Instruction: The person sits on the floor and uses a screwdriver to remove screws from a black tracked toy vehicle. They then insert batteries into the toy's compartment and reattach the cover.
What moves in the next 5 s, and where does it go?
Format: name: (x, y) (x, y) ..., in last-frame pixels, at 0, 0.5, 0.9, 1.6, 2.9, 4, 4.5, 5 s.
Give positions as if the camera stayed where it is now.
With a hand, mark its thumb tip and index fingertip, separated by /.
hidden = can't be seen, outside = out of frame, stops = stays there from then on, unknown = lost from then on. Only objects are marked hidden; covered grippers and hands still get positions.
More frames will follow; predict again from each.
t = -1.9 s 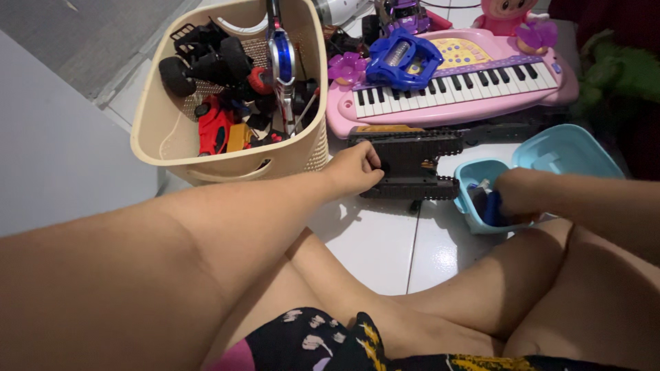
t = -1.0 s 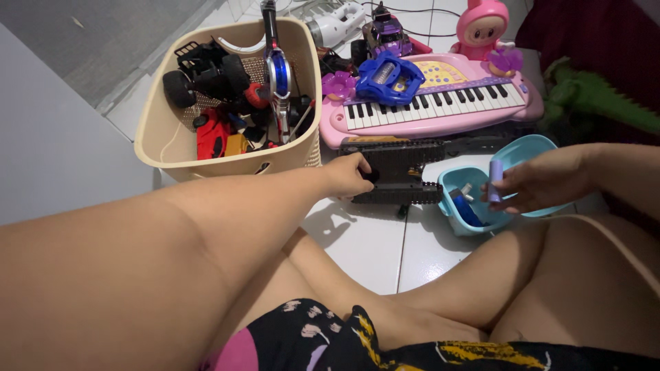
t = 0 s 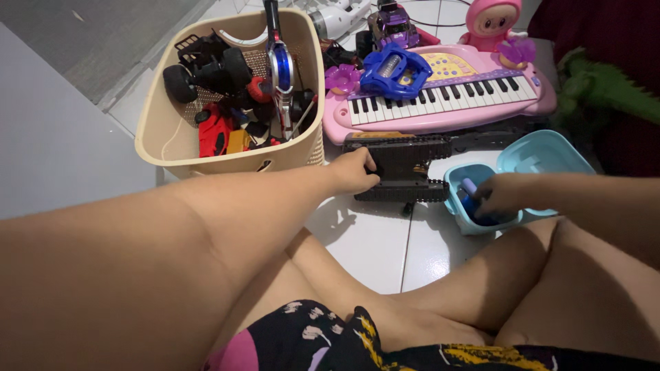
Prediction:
blue battery pack with wire: (471, 209) (488, 184) (500, 151) (462, 169) (422, 180) (413, 146) (425, 171) (420, 180)
left hand: (375, 181)/(368, 168) (382, 187)/(365, 173) (377, 170)/(369, 160) (371, 164)/(366, 152) (378, 160)/(375, 152) (370, 148)/(370, 142) (371, 149)/(372, 142) (374, 151)/(373, 143)
right hand: (480, 215)/(477, 202) (480, 179)/(485, 180) (505, 137)/(486, 154) (464, 130)/(467, 145) (398, 158)/(398, 156) (446, 73)/(434, 69) (427, 109)/(417, 118) (397, 142)/(395, 151)

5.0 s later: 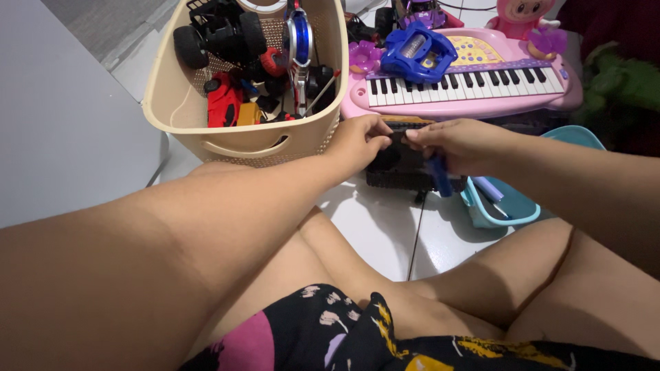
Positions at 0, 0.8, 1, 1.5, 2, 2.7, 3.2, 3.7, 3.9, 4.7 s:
blue battery pack with wire: (439, 175) (447, 167) (447, 166) (447, 169) (434, 183) (436, 177) (435, 179) (432, 178) (428, 177) (387, 223)
left hand: (388, 142)/(388, 134) (390, 146)/(389, 137) (389, 147)/(388, 138) (391, 148)/(390, 140) (388, 143)/(387, 136) (389, 145)/(388, 137) (391, 145)/(390, 138) (394, 143)/(392, 136) (392, 142)/(391, 135) (391, 157)/(383, 117)
right hand: (413, 134)/(410, 143) (408, 149)/(410, 150) (408, 149)/(411, 151) (407, 156)/(411, 154) (419, 149)/(418, 155) (413, 147)/(411, 151) (410, 147)/(410, 152) (409, 144)/(413, 149) (409, 143)/(416, 149) (460, 136)/(474, 129)

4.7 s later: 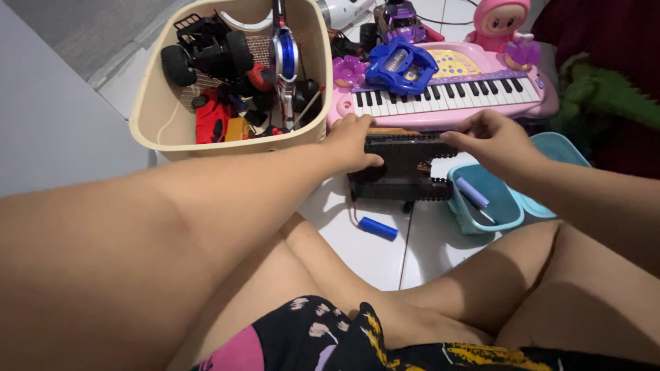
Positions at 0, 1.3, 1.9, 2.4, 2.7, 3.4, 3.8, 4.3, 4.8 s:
black tracked toy excavator: (398, 167) (422, 180) (457, 171) (485, 123) (466, 101) (485, 100) (504, 116) (512, 120) (536, 117)
blue battery pack with wire: (377, 229) (377, 234) (404, 260) (448, 236) (453, 208) outside outside outside outside
left hand: (379, 163)/(370, 125) (405, 169)/(389, 123) (446, 163)/(429, 106) (459, 94)/(445, 97) (448, 79)/(429, 67) (478, 69)/(430, 56) (472, 59)/(482, 86) (477, 53)/(492, 80) (487, 51)/(507, 75)
right hand: (445, 142)/(458, 135) (442, 182)/(446, 151) (523, 72)/(508, 45) (484, 244)/(442, 229) (473, 183)/(455, 195) (603, 109)/(594, 124) (623, 107)/(590, 137) outside outside

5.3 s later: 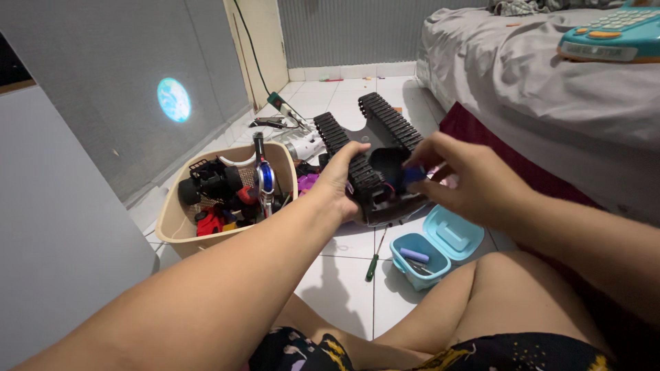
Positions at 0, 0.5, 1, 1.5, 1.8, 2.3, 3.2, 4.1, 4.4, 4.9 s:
black tracked toy excavator: (377, 165) (376, 166) (376, 169) (380, 167) (378, 168) (375, 167) (365, 165) (355, 194) (353, 198) (348, 196)
blue battery pack with wire: (412, 177) (389, 190) (389, 199) (386, 207) (386, 204) (377, 208) (365, 203) (345, 232) (345, 238) (343, 237)
left hand: (367, 142)/(381, 161) (364, 146)/(375, 160) (367, 148)/(383, 161) (370, 149)/(380, 160) (372, 148)/(384, 159) (369, 149)/(381, 161) (354, 146)/(359, 161) (345, 187)/(345, 189) (343, 196)/(340, 193) (338, 198)/(338, 195)
right hand: (415, 188)/(416, 161) (410, 189)/(409, 170) (427, 194)/(411, 184) (413, 206)/(403, 190) (403, 196)/(406, 182) (400, 218)/(388, 204) (443, 197)/(419, 191) (466, 213)/(450, 206) (427, 255)/(417, 245) (425, 275)/(410, 256)

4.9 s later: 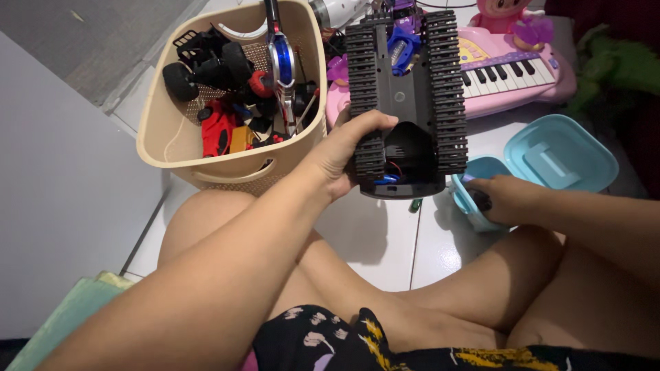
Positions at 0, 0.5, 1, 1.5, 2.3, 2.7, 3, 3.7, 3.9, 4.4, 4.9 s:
black tracked toy excavator: (404, 115) (406, 118) (412, 121) (419, 122) (458, 121) (463, 123) (475, 109) (498, 104) (486, 101) (486, 99) (474, 91)
black battery cover: (481, 199) (487, 197) (494, 166) (504, 146) (558, 52) (558, 138) (588, 118) (611, 103) (559, 133) (524, 149) (487, 143)
left hand: (389, 119)/(387, 109) (390, 122)/(387, 112) (398, 124)/(398, 120) (408, 118)/(398, 113) (454, 30)/(464, 95) (472, 21)/(483, 103) outside/(505, 81) (498, 9)/(494, 93) (489, 18)/(509, 95) (481, 30)/(497, 92) (461, 18)/(484, 85)
right hand: (480, 214)/(463, 186) (488, 203)/(480, 185) (506, 160)/(504, 161) (515, 137)/(505, 137) (589, 34)/(554, 23) (540, 135)/(519, 99) (573, 108)/(562, 66) (655, 52)/(616, 47) (655, 84)/(591, 89) (600, 146)/(570, 130) (547, 150)/(531, 123)

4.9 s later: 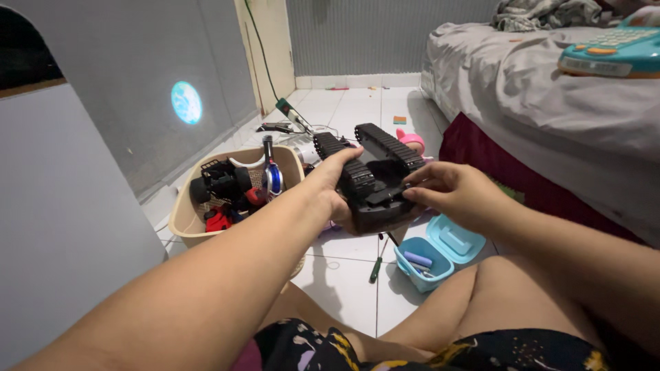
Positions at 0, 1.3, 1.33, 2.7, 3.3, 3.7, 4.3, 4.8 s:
black tracked toy excavator: (377, 175) (380, 167) (380, 167) (390, 160) (393, 159) (392, 158) (397, 164) (392, 167)
black battery cover: (385, 195) (386, 192) (386, 193) (399, 181) (401, 182) (400, 180) (403, 189) (421, 184)
left hand: (362, 145)/(383, 174) (363, 138)/(378, 161) (362, 139)/(377, 162) (357, 124)/(380, 154) (365, 118)/(390, 150) (363, 117)/(383, 151) (375, 124)/(392, 159) (369, 129)/(385, 161)
right hand: (409, 194)/(404, 186) (412, 197)/(411, 182) (412, 196)/(412, 182) (419, 180)/(443, 161) (408, 206)/(402, 180) (426, 196)/(428, 178) (433, 200)/(427, 192) (454, 185)/(453, 185)

